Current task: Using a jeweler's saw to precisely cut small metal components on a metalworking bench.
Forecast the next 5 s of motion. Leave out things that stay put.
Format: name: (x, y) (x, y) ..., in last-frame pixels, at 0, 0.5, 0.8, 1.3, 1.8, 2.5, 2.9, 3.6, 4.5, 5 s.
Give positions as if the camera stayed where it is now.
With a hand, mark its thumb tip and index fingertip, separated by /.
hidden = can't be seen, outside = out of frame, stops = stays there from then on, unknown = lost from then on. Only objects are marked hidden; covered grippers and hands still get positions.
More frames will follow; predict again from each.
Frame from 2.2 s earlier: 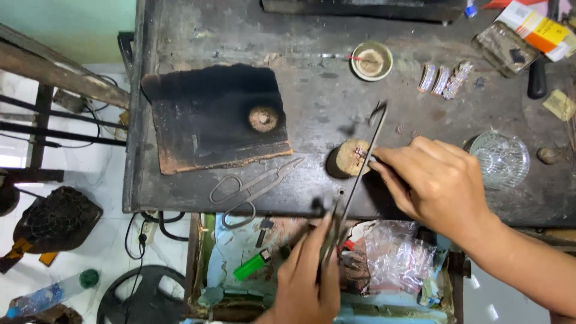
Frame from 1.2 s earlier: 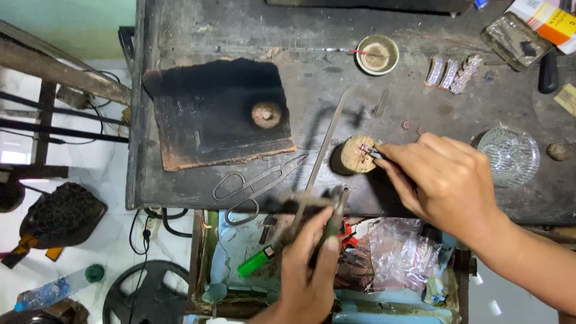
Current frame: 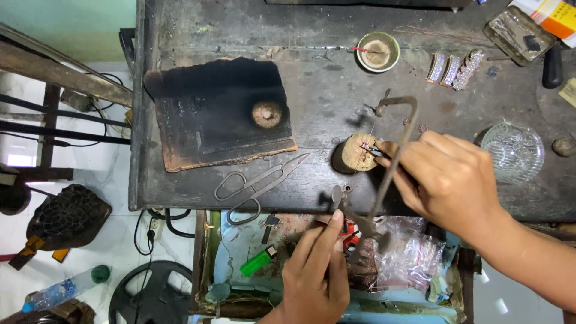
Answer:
jeweler's saw with green handle: (383, 187) (312, 171) (301, 175) (251, 119) (268, 119) (201, 153) (205, 149) (197, 154) (195, 156) (197, 131)
small red-handled pliers: (380, 153) (380, 153) (378, 152) (385, 219) (376, 225) (390, 229) (387, 227) (389, 238) (383, 226) (498, 156)
small copper rosette component: (364, 145) (365, 145) (365, 145) (363, 211) (355, 223) (351, 226) (351, 226) (351, 229) (349, 224) hidden
left hand: (336, 246)/(338, 216) (331, 243)/(334, 210) (318, 249)/(322, 222) (336, 225)/(320, 183) (347, 228)/(335, 185) (346, 232)/(315, 204) (349, 231)/(317, 205) (343, 231)/(316, 205) (339, 229)/(312, 210) (297, 208)/(284, 185)
right hand: (383, 158)/(399, 160) (383, 156)/(387, 148) (382, 155)/(387, 147) (393, 226)/(385, 200) (388, 223)/(380, 214) (362, 223)/(368, 212) (362, 222)/(364, 210) (356, 239)/(363, 217) (355, 226)/(360, 212) (473, 146)/(478, 138)

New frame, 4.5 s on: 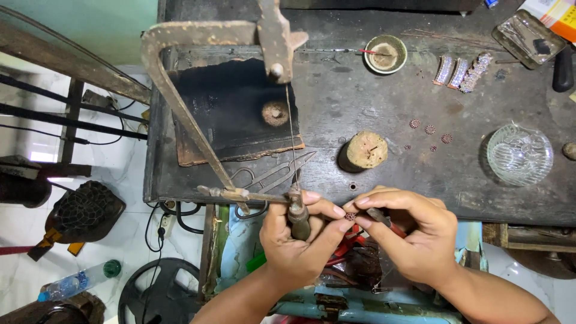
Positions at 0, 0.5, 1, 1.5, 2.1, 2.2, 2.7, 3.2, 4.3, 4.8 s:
jeweler's saw with green handle: (205, 148) (208, 124) (233, 116) (241, 120) (268, 118) (271, 116) (292, 130) (279, 133) (287, 149) (261, 136)
small red-handled pliers: (383, 220) (501, 155) (431, 153) outside outside outside (434, 178) (447, 159) (389, 207) (379, 214)
small copper rosette component: (350, 217) hidden hidden hidden hidden hidden hidden hidden hidden (343, 202)
left hand: (341, 222)/(314, 202) (300, 200)/(289, 179) (309, 196)/(302, 175) (313, 196)/(306, 176) (327, 201)/(326, 200) (330, 202)/(327, 198) (343, 215)/(341, 212) (342, 217)/(338, 209) (350, 213)/(342, 197) (342, 208)/(331, 200)
right hand: (357, 219)/(362, 206) (476, 145)/(481, 137) (422, 150)/(421, 141) outside outside outside (417, 168)/(417, 159) (441, 158)/(442, 140) (357, 206)/(362, 188) (359, 211)/(354, 189)

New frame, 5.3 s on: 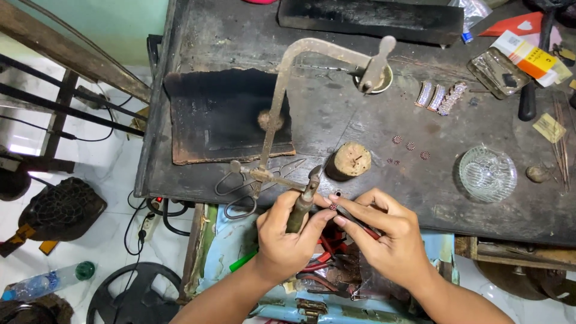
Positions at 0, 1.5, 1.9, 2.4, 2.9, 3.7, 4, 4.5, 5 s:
jeweler's saw with green handle: (268, 142) (294, 139) (299, 140) (303, 141) (284, 133) (384, 178) (390, 174) (388, 175) (393, 174)
small red-handled pliers: (360, 223) (362, 228) (365, 230) (364, 230) (393, 199) (368, 165) stops
small copper rosette component: (333, 207) (334, 212) (334, 214) (335, 213) (366, 184) (355, 154) stops
left hand: (330, 212)/(319, 203) (334, 217)/(319, 201) (334, 218)/(325, 204) (335, 219)/(321, 204) (308, 213)/(311, 192) (329, 239)/(336, 202) (337, 233)/(341, 197) (339, 238)/(340, 196) (340, 237)/(341, 196)
right hand: (339, 220)/(334, 196) (344, 224)/(330, 198) (346, 226)/(331, 201) (346, 228)/(332, 202) (378, 200)/(375, 184) (368, 168)/(371, 167) (373, 167)/(367, 156) (376, 168)/(368, 158) (381, 168)/(368, 159)

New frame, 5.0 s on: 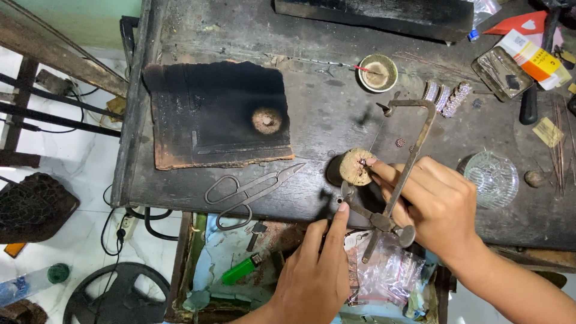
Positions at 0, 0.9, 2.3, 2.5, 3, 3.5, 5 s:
jeweler's saw with green handle: (401, 184) (400, 190) (385, 222) (393, 204) (381, 224) (389, 205) (326, 206)
left hand: (343, 250)/(345, 207) (343, 250)/(345, 211) (326, 271)/(332, 239) (332, 259)/(338, 223) (326, 269)/(332, 239) (332, 256)/(338, 222) (322, 262)/(319, 233)
right hand: (390, 178)/(375, 168) (392, 174)/(375, 167) (381, 178)/(381, 168) (380, 177)/(380, 167) (382, 176)/(382, 168) (382, 176)/(382, 169) (377, 174)/(381, 167)

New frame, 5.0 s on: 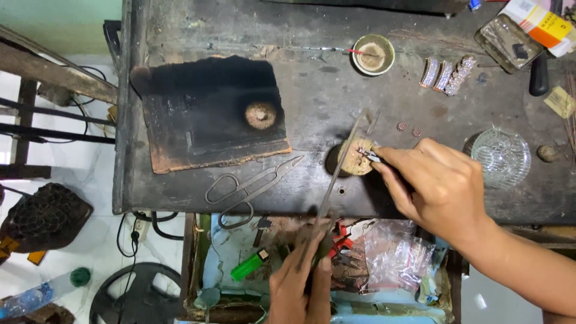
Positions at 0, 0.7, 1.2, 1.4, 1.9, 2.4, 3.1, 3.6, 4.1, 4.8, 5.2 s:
jeweler's saw with green handle: (328, 198) (305, 180) (306, 195) (387, 213) (400, 186) (399, 187) (384, 207) (242, 169) (249, 156) (225, 143) (228, 142)
small red-handled pliers: (373, 157) (372, 156) (372, 157) (371, 155) (370, 158) (371, 158) (370, 157) (393, 190) (389, 248) (370, 239) (366, 235)
small copper rosette component: (360, 150) (359, 148) (359, 149) (360, 148) (360, 150) (360, 150) (359, 148) (352, 184) (343, 232) (327, 219) (327, 216)
left hand: (326, 256)/(322, 226) (325, 248)/(336, 222) (322, 258)/(321, 230) (321, 256)/(324, 232) (336, 244)/(339, 214) (342, 250)/(340, 216) (329, 264)/(329, 232) (325, 256)/(316, 222) (341, 237)/(331, 213) (326, 222)/(312, 201) (326, 222)/(310, 200)
right hand: (377, 162)/(381, 154) (376, 161)/(380, 153) (376, 160)/(381, 152) (378, 163)/(376, 148) (385, 163)/(373, 150) (380, 167)/(371, 149) (378, 163)/(369, 147) (392, 190)/(389, 176) (362, 251)/(356, 229) (343, 239)/(335, 222) (342, 234)/(342, 220)

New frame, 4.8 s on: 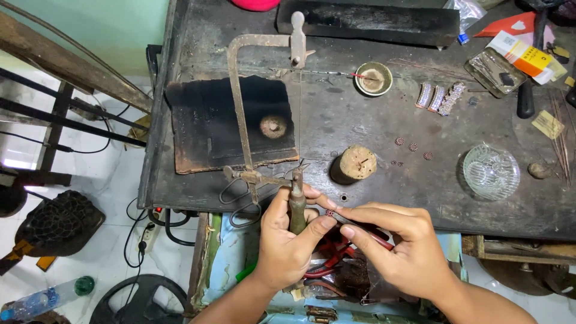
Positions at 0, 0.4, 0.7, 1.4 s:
jeweler's saw with green handle: (245, 144) (247, 144) (257, 142) (261, 143)
small red-handled pliers: (367, 230) (365, 230) (366, 226) (355, 224)
right hand: (343, 229)/(336, 215) (343, 228)/(343, 217) (353, 221)/(346, 207) (351, 226)/(351, 203)

